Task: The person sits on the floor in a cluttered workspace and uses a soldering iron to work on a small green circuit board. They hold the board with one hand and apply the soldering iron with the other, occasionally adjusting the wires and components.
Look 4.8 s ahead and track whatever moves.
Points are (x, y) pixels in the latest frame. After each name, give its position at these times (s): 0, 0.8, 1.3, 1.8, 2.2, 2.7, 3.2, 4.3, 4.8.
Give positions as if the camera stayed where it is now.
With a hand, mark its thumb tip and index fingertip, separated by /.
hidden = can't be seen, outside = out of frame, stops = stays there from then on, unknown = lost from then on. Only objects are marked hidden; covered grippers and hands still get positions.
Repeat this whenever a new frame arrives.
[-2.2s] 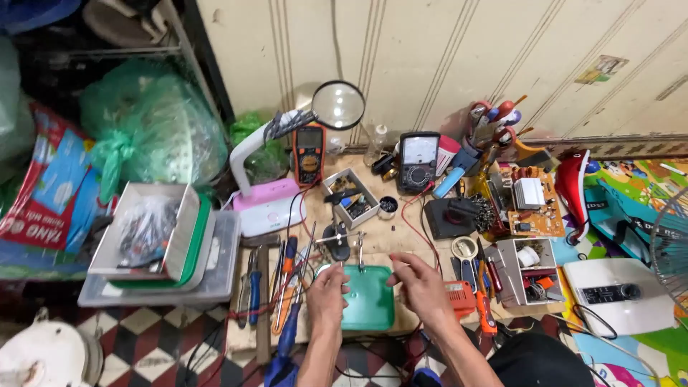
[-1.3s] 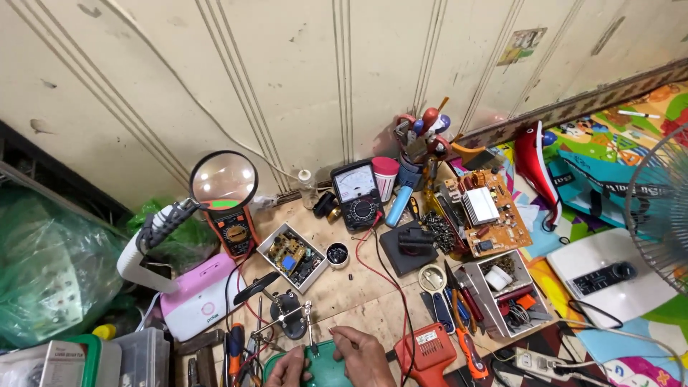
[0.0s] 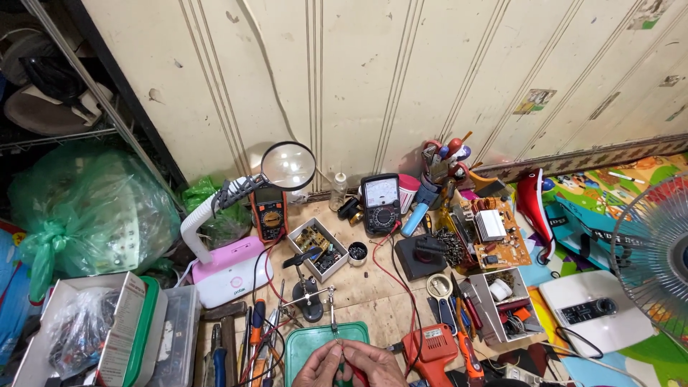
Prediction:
red multimeter probe: (356, 373) (356, 373) (354, 337) (350, 337) (349, 341) (348, 341) (347, 341) stops
black multimeter probe: (337, 358) (337, 358) (332, 349) (327, 341) (330, 341) stops
left hand: (338, 348)/(340, 342) (339, 348)/(340, 343) (317, 336)/(324, 331) (326, 345)/(327, 338) (331, 345)/(330, 335) stops
right hand: (344, 347)/(333, 341) (344, 350)/(333, 342) (354, 332)/(346, 328) (348, 335)/(345, 329) (348, 339)/(344, 331) stops

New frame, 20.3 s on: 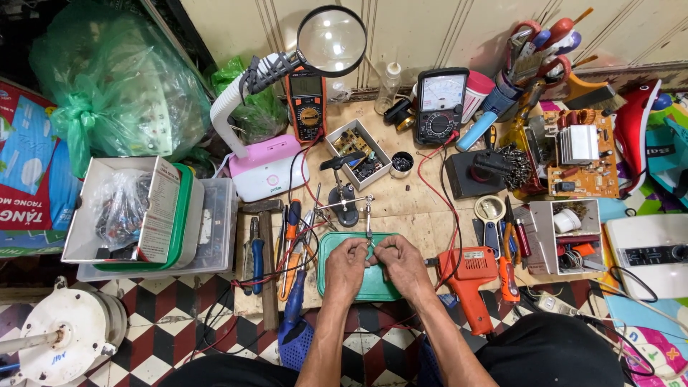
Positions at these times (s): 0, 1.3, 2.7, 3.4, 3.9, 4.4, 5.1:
red multimeter probe: (380, 253) (382, 250) (399, 250) (386, 256) stops
right hand: (375, 250)/(374, 250) (380, 251)/(379, 253) (394, 255)/(392, 260) (385, 259)/(384, 269) (384, 259)/(384, 269) (381, 258)/(383, 269) (381, 256)/(392, 272)

